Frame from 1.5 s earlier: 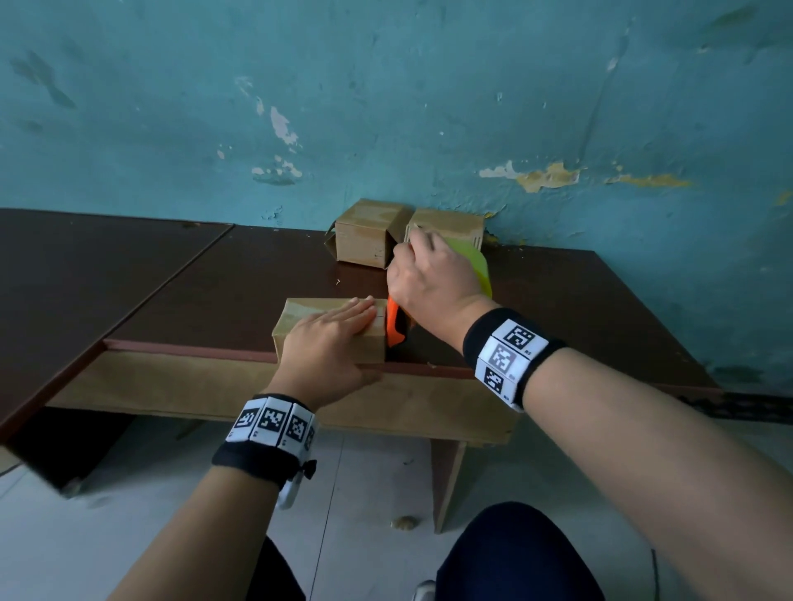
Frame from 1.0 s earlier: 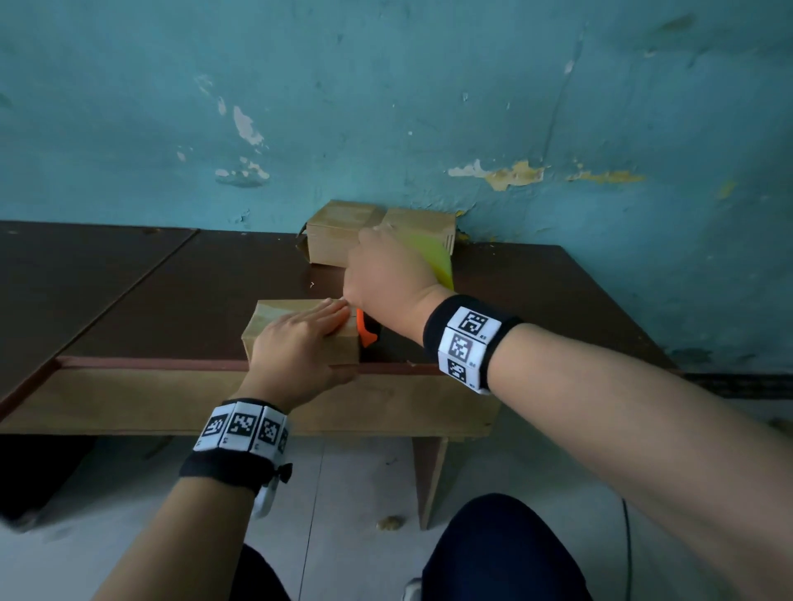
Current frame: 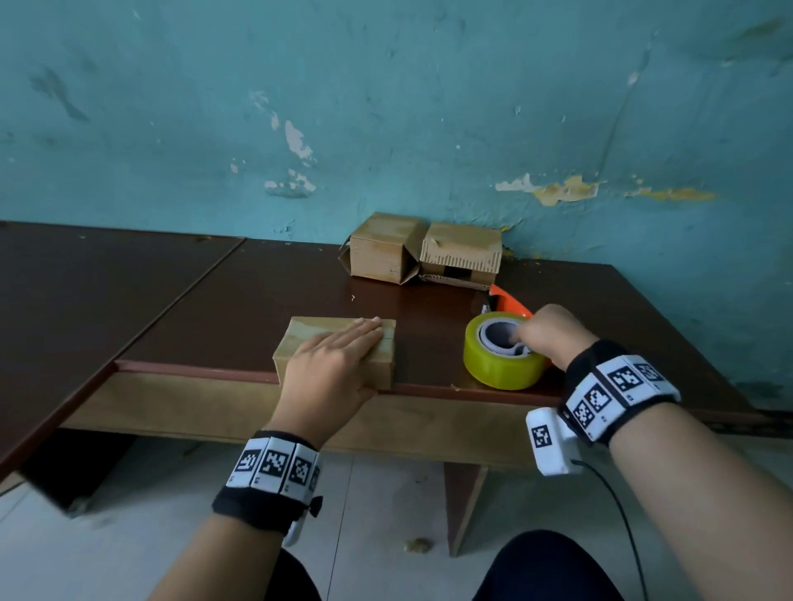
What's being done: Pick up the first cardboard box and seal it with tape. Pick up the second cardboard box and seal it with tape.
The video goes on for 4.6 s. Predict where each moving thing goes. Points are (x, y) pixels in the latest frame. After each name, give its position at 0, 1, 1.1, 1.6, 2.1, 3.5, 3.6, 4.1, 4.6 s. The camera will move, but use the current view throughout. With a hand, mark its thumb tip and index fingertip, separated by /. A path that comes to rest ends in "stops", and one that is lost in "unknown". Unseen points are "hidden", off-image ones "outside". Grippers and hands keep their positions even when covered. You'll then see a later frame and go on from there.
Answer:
small flat cardboard box: (335, 351) (340, 340) (335, 338) (299, 331) (226, 307) (229, 288) stops
orange tape dispenser with yellow roll: (506, 342) (503, 322) stops
left hand: (374, 403)/(380, 336) (293, 326)/(297, 320) (279, 323)/(304, 321) (245, 322)/(229, 308) (241, 351)/(166, 319) (260, 338)/(245, 288) (255, 339)/(247, 289) stops
right hand: (512, 337)/(528, 341) (403, 314)/(375, 322) (395, 314)/(383, 310) (343, 306)/(329, 316) (302, 357)/(299, 345) (386, 267)/(386, 235) (383, 266)/(387, 241) (341, 237)/(385, 230) (343, 233)/(391, 234)

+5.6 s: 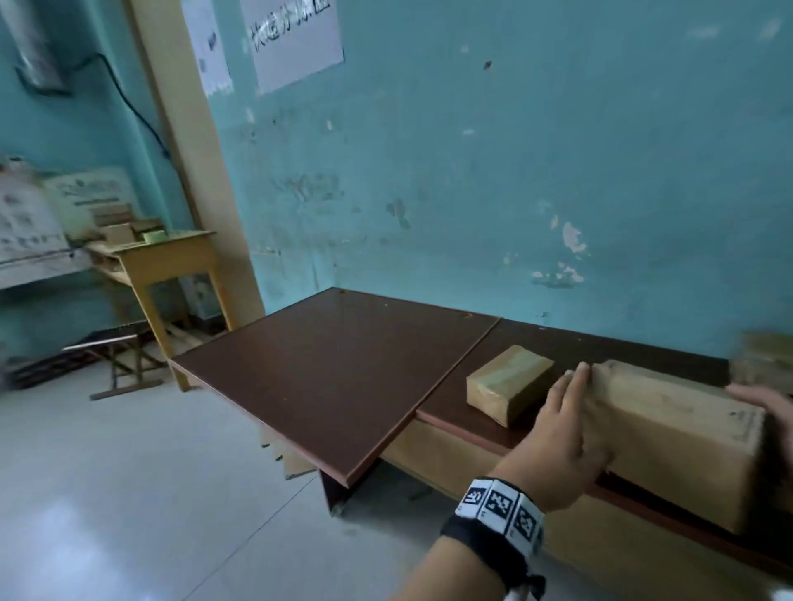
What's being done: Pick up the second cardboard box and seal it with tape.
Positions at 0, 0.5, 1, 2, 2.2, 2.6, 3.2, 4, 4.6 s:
larger cardboard box: (669, 440) (717, 454) (708, 449) (711, 451) (711, 449) (713, 453) (743, 475) (735, 479) (728, 473)
orange tape dispenser with yellow roll: outside outside outside outside outside outside outside (778, 400) (773, 397)
left hand: (610, 448)/(584, 359) (661, 452)/(661, 391) (678, 446)/(661, 398) (682, 458)/(658, 399) (679, 457)/(656, 400) (679, 461)/(659, 405) (698, 477)/(682, 420) (626, 400)/(665, 425) (627, 393)/(642, 410)
right hand: (735, 391)/(708, 412) outside/(763, 409) (769, 410)/outside outside outside outside outside outside/(767, 344) outside/(764, 343)

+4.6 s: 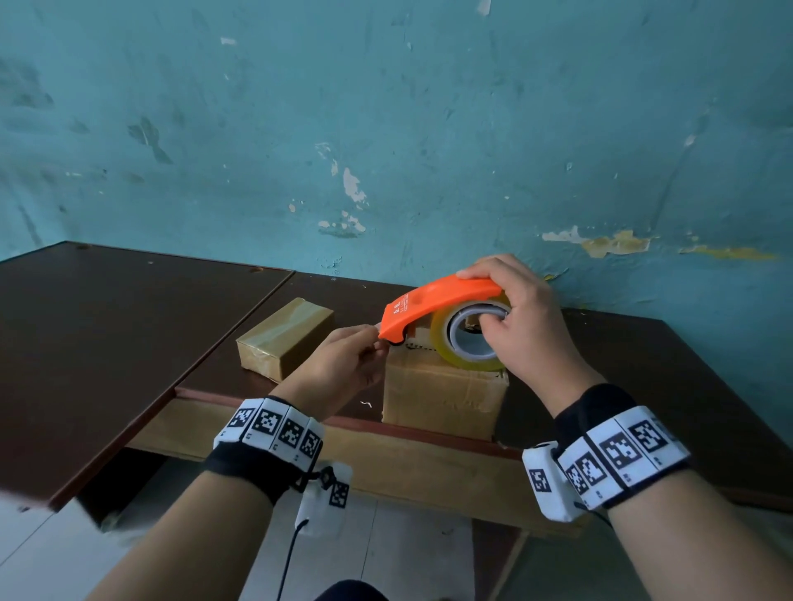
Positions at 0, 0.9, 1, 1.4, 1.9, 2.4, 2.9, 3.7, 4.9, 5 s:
larger cardboard box: (445, 385) (444, 387) (443, 386) (443, 389) (443, 389) (442, 389) (442, 389) (446, 390) (465, 391) (466, 392)
orange tape dispenser with yellow roll: (460, 321) (453, 324) (449, 324) (440, 322) (438, 323) (437, 324) (438, 324) (439, 323) (467, 324) (471, 325)
left hand: (379, 333)/(389, 346) (381, 342)/(388, 354) (380, 346)/(382, 357) (376, 357)/(395, 364) (378, 343)/(382, 351) (381, 392)/(405, 387) (401, 369)/(397, 347) (411, 373)/(393, 352) (427, 388)/(412, 363) (428, 389)/(413, 363)
right hand: (489, 311)/(463, 277) (487, 311)/(454, 281) (480, 309)/(445, 284) (470, 303)/(433, 287) (468, 304)/(433, 285) (467, 307)/(434, 285) (469, 309)/(437, 286) (471, 305)/(440, 286) (501, 305)/(462, 285) (507, 303)/(466, 282)

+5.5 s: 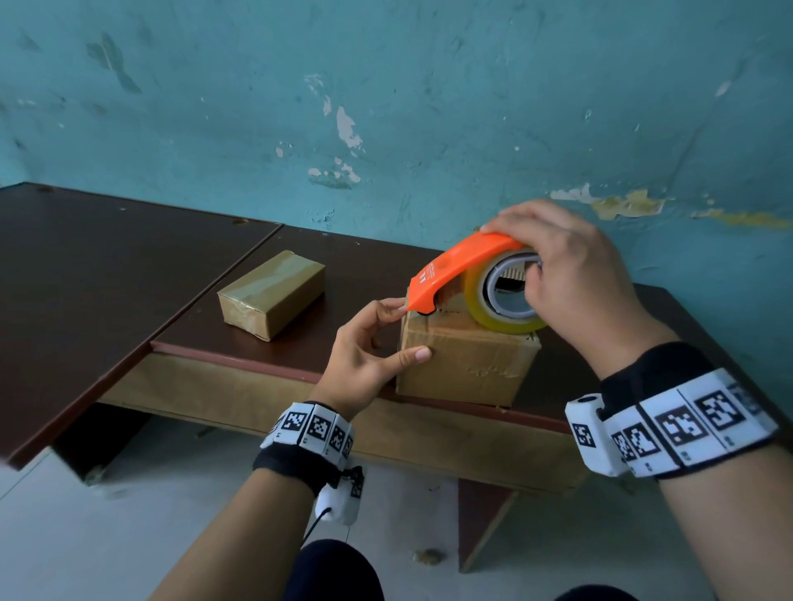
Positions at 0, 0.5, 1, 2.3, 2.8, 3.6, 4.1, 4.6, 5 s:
larger cardboard box: (467, 353) (466, 351) (468, 353) (464, 351) (400, 341) (401, 345) stops
orange tape dispenser with yellow roll: (489, 280) (512, 283) (502, 284) (568, 337) (501, 342) (513, 340) (518, 338) (567, 354) (550, 354)
left hand: (424, 349)/(408, 321) (428, 352)/(404, 322) (428, 353)/(424, 308) (427, 352)/(423, 312) (473, 376)/(433, 314) (480, 369)/(441, 317) (478, 361)/(438, 313) (477, 360)/(440, 312) (480, 363)/(442, 306)
right hand: (538, 255)/(493, 226) (567, 271)/(522, 231) (544, 271)/(508, 240) (611, 353)/(594, 290) (538, 358)/(529, 302) (556, 356)/(534, 285) (565, 345)/(539, 280) (613, 356)/(579, 296) (591, 346)/(551, 295)

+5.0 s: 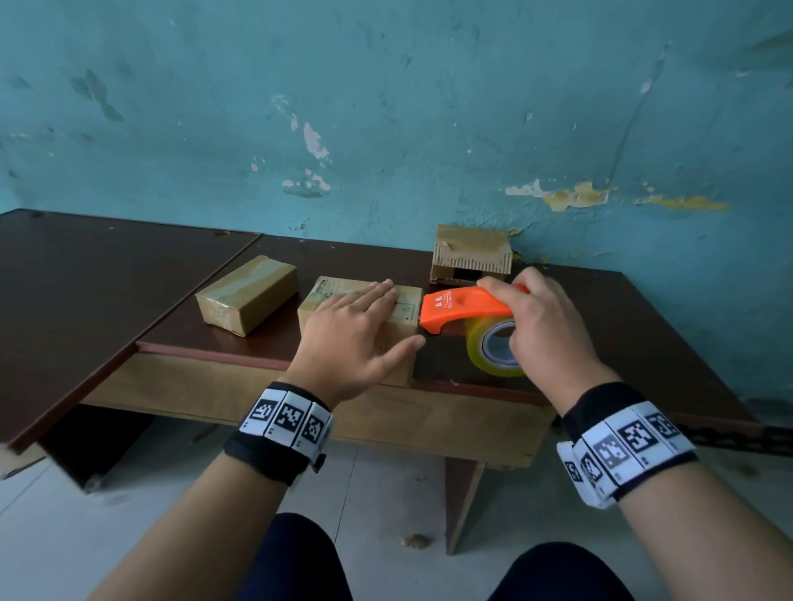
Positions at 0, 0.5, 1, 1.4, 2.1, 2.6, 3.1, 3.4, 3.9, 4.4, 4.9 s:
larger cardboard box: (359, 327) (347, 318) (345, 317) (343, 316) (339, 317) (352, 330) (350, 315) (357, 327) (376, 328) stops
orange tape dispenser with yellow roll: (491, 328) (449, 288) (489, 338) (503, 345) (506, 347) (506, 347) (506, 347) (506, 347) (506, 347) (500, 346) (486, 278)
left hand: (420, 337)/(393, 292) (402, 310)/(381, 286) (386, 310)/(380, 282) (381, 357)/(373, 284) (367, 358)/(369, 288) (353, 384)/(388, 321) (321, 334)/(300, 298) (330, 349)/(309, 267) (341, 352)/(339, 290) (342, 351)/(345, 290) (343, 349)/(347, 291)
right hand: (525, 319)/(488, 276) (464, 267)/(445, 255) (504, 323)/(495, 306) (512, 340)/(537, 334) (422, 322)/(416, 327) (409, 292)/(389, 323) (369, 356)/(417, 281) (377, 362)/(414, 261) (399, 362)/(429, 273) (511, 342)/(520, 320) (512, 271)/(515, 288)

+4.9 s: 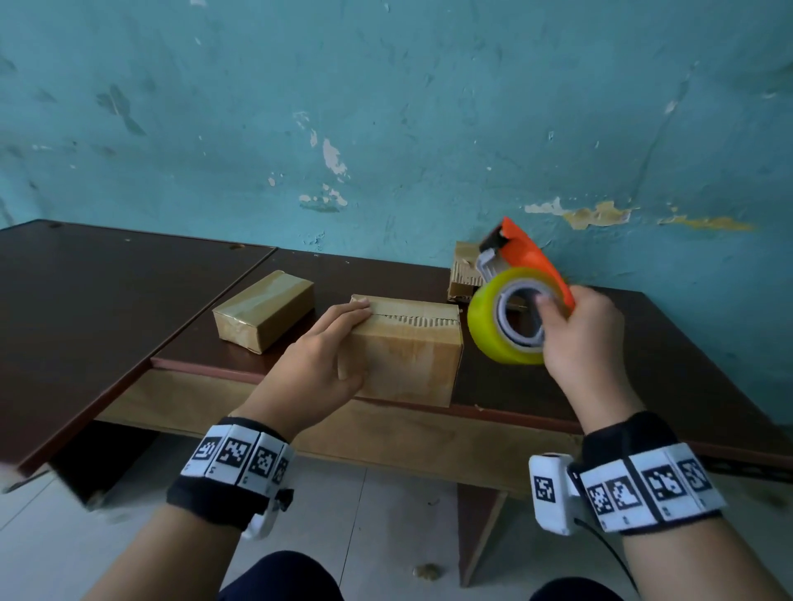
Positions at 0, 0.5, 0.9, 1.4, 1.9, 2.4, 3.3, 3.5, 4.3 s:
orange tape dispenser with yellow roll: (517, 301) (444, 283) (431, 282) (424, 284) (420, 286) (420, 286) (389, 287) stops
left hand: (365, 372)/(370, 311) (372, 373)/(377, 314) (373, 375)/(377, 317) (363, 334)/(370, 306) (339, 305)/(362, 318) (346, 306)/(348, 316) (336, 334)/(322, 323) (335, 340)/(325, 335) (369, 356)/(344, 347)
right hand: (543, 294)/(545, 311) (473, 272)/(476, 235) (463, 273)/(460, 238) (475, 285)/(437, 242) (471, 282)/(434, 241) (472, 281)/(437, 243) (437, 267)/(398, 249) (430, 266)/(394, 249) (422, 280)/(398, 252)

